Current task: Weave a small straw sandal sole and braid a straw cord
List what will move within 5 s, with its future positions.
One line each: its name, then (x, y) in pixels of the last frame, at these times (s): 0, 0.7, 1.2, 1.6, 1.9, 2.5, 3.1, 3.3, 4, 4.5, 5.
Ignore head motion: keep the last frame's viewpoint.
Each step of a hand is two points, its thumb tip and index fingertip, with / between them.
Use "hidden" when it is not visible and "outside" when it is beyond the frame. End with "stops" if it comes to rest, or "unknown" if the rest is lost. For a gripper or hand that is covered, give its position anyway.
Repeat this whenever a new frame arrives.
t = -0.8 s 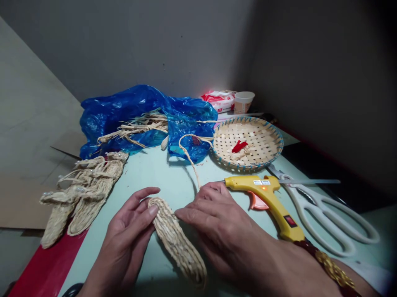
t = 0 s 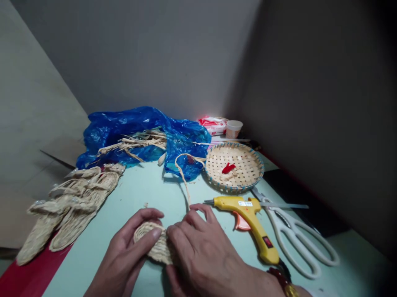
small woven straw sandal sole: (156, 244) (151, 247) (150, 245) (154, 245) (186, 193) (185, 203) (209, 188) (208, 188) (196, 197) (200, 192) (195, 187)
right hand: (169, 261)/(170, 246) (174, 245)/(179, 253) (172, 245)/(176, 248) (171, 249)/(174, 245) (197, 209)/(194, 197) (194, 219)/(190, 197) (219, 180)/(194, 182) (216, 181)/(194, 184) (204, 185)/(200, 185) (208, 179)/(205, 183) (206, 188)/(203, 187)

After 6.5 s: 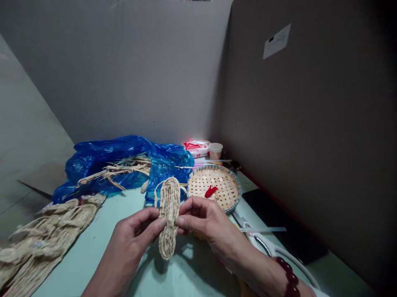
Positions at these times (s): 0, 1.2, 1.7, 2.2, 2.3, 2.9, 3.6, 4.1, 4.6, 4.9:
small woven straw sandal sole: (169, 218) (168, 228) (175, 226) (175, 227) (174, 228) (173, 232) (172, 235) (182, 213) (184, 208) (184, 208)
left hand: (172, 219)/(173, 220) (173, 224)/(172, 227) (175, 225)/(177, 220) (171, 220)/(171, 225) (172, 221)/(170, 229) (173, 227)/(173, 228) (175, 233)/(176, 229) (172, 210)/(175, 211) (175, 225)/(179, 217) (176, 219)/(180, 218)
right hand: (172, 217)/(177, 217) (168, 223)/(177, 228) (173, 214)/(182, 225) (174, 215)/(184, 228) (174, 215)/(183, 228) (170, 220)/(182, 229) (172, 224)/(182, 232) (183, 204)/(190, 214) (185, 199)/(193, 208) (185, 201)/(193, 211)

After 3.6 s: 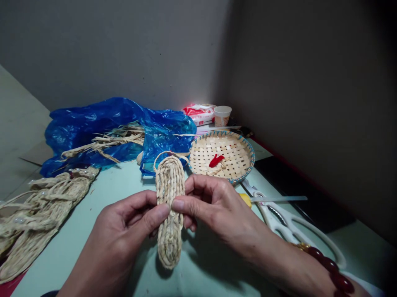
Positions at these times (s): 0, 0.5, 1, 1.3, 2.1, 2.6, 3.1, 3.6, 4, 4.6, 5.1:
small woven straw sandal sole: (170, 212) (181, 186) (184, 180) (184, 181) (191, 166) (200, 153) (193, 156) (166, 143) (116, 118) hidden hidden
braided straw cord: (156, 158) (156, 158) (156, 158) (156, 158) (156, 158) (156, 158) (156, 158) (156, 158) (156, 158) (148, 159) (135, 156)
left hand: (174, 209)/(175, 204) (168, 183)/(174, 183) (173, 201)/(178, 190) (174, 193)/(180, 191) (167, 183)/(171, 180) (168, 176)/(179, 173) (172, 177)/(180, 177) (153, 159)/(156, 159) (109, 137)/(112, 136) unknown
right hand: (168, 200)/(182, 209) (183, 175)/(193, 187) (185, 169)/(197, 180) (184, 171)/(196, 183) (194, 161)/(203, 179) (205, 154)/(211, 173) (204, 151)/(203, 167) (193, 155)/(194, 161) (188, 161)/(189, 172) (174, 184)/(173, 182) (156, 162)/(156, 173)

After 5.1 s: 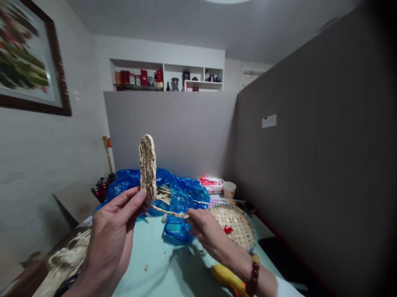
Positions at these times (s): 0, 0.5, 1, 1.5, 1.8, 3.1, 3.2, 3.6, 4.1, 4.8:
small woven straw sandal sole: (148, 169) (129, 206) (156, 241) (173, 270) (177, 273) hidden hidden (166, 279) outside outside
braided straw cord: (176, 214) (159, 247) (170, 257) (188, 249) (192, 248) (198, 250) (198, 251) (184, 268) (175, 275) (161, 284)
left hand: (147, 190)/(145, 186) (124, 228)/(122, 222) (145, 260)/(147, 255) (163, 286)/(165, 282) (164, 293)/(165, 286) unknown
right hand: (190, 222)/(191, 230) (193, 246)/(191, 254) (200, 238)/(203, 251) (199, 237)/(202, 252) (198, 237)/(199, 249) (198, 240)/(200, 249) (198, 241)/(198, 247) (194, 249)/(188, 254) (186, 264)/(177, 269) (176, 288)/(168, 292)

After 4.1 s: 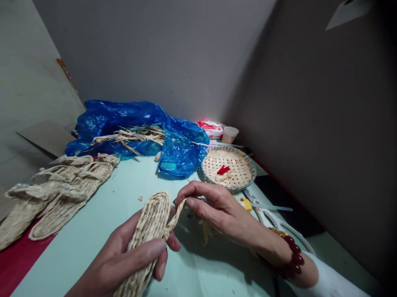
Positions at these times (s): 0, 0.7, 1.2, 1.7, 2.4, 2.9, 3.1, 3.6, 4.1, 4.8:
small woven straw sandal sole: (146, 241) (141, 240) (140, 237) (142, 241) (150, 243) (152, 246) (147, 238) (127, 206) (120, 206) (108, 208)
braided straw cord: (176, 214) (163, 227) (165, 219) (166, 228) (172, 228) (176, 225) (171, 234) (171, 222) (173, 211) (174, 204)
left hand: (167, 234)/(171, 224) (165, 230)/(161, 239) (164, 230)/(160, 228) (169, 234)/(166, 239) (171, 237)/(173, 229) (170, 232)/(173, 231) (164, 221)/(168, 220) (128, 189)/(139, 180) unknown
right hand: (188, 199)/(177, 204) (175, 222)/(166, 225) (181, 223)/(171, 221) (182, 222)/(164, 222) (184, 218)/(180, 232) (187, 214)/(187, 226) (190, 212)/(183, 220) (197, 207)/(187, 215) (192, 195)/(188, 201) (112, 261)/(126, 249)

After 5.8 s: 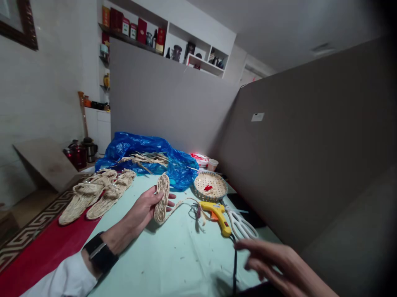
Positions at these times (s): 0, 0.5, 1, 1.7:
small woven straw sandal sole: (161, 199) (183, 202) (176, 204) (174, 207)
left hand: (170, 193)/(170, 189) (185, 208)/(184, 204) (174, 192)/(176, 200) (181, 199)/(180, 200)
right hand: (245, 249)/(232, 231) (191, 190)/(190, 194) (182, 219)/(172, 214) (196, 193)/(192, 189)

